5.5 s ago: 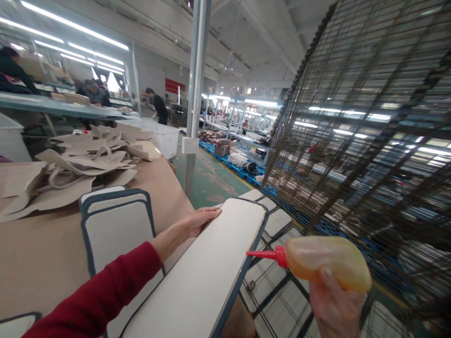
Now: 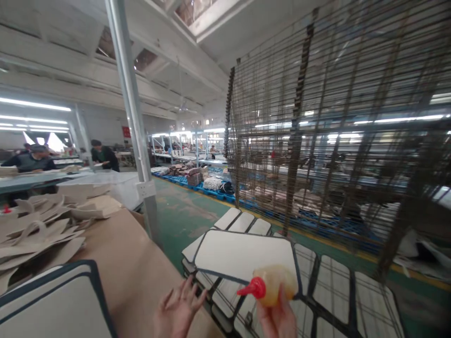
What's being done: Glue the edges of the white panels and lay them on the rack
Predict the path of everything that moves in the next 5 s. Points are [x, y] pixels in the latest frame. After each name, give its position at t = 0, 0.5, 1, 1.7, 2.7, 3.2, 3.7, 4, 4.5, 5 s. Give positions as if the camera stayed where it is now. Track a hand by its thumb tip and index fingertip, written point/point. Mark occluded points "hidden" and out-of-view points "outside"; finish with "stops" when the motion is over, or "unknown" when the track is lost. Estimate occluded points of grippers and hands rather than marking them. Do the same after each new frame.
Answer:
glue bottle with red nozzle: [272, 284] [293, 276] [319, 266] [290, 243] hidden hidden [312, 272] [312, 273] [300, 270] [288, 272]
white panel with dark border: [243, 257] [234, 275] [204, 292] [168, 305] [172, 298] [170, 294] [170, 298] [179, 301] [182, 302] [181, 306]
left hand: [176, 289]/[178, 281] [238, 255]/[238, 241] [214, 262]/[218, 262] [182, 271]/[194, 269] [182, 264]/[196, 264] [180, 264]/[193, 264] [181, 262]/[193, 261] [183, 267]/[197, 264] [180, 271]/[196, 266] [179, 273]/[194, 269]

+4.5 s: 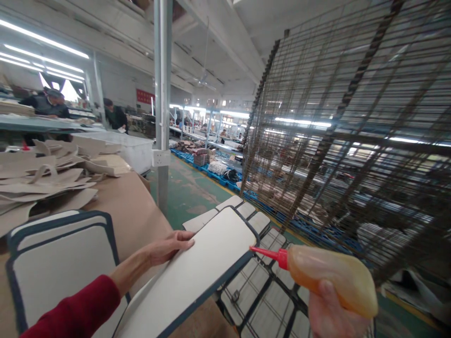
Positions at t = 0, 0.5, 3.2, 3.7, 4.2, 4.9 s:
glue bottle with red nozzle: [327, 276] [311, 275] [287, 284] [284, 287] [286, 259] [265, 266]
white panel with dark border: [193, 272] [192, 275] [204, 250] [203, 243] [203, 245] [214, 254]
left hand: [195, 244]/[207, 243] [194, 246]/[205, 244] [205, 217]/[201, 224] [204, 213]/[199, 221] [205, 213]/[199, 219] [218, 229]/[219, 225]
right hand: [318, 272]/[333, 268] [303, 272]/[318, 267] [272, 292]/[285, 281] [271, 289]/[284, 279] [284, 257]/[290, 242] [264, 270]/[281, 253]

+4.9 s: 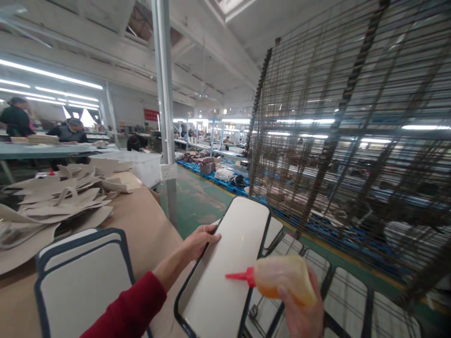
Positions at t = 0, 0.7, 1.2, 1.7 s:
glue bottle with red nozzle: [280, 278] [282, 278] [291, 266] hidden
white panel with dark border: [225, 268] [220, 272] [216, 279] [213, 282]
left hand: [227, 240]/[228, 236] [223, 243]/[226, 237] [218, 247]/[224, 239] [212, 248]/[217, 238]
right hand: [280, 283]/[297, 263] [278, 276]/[297, 258] [286, 272]/[303, 258] unknown

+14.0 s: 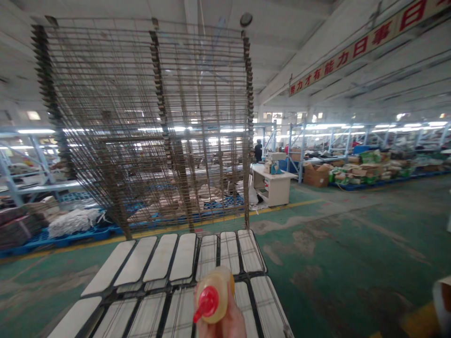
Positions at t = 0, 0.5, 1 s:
glue bottle with red nozzle: [214, 294] [254, 281] [266, 258]
right hand: [228, 285]/[210, 283] [263, 275]/[247, 271] [271, 245]/[262, 240]

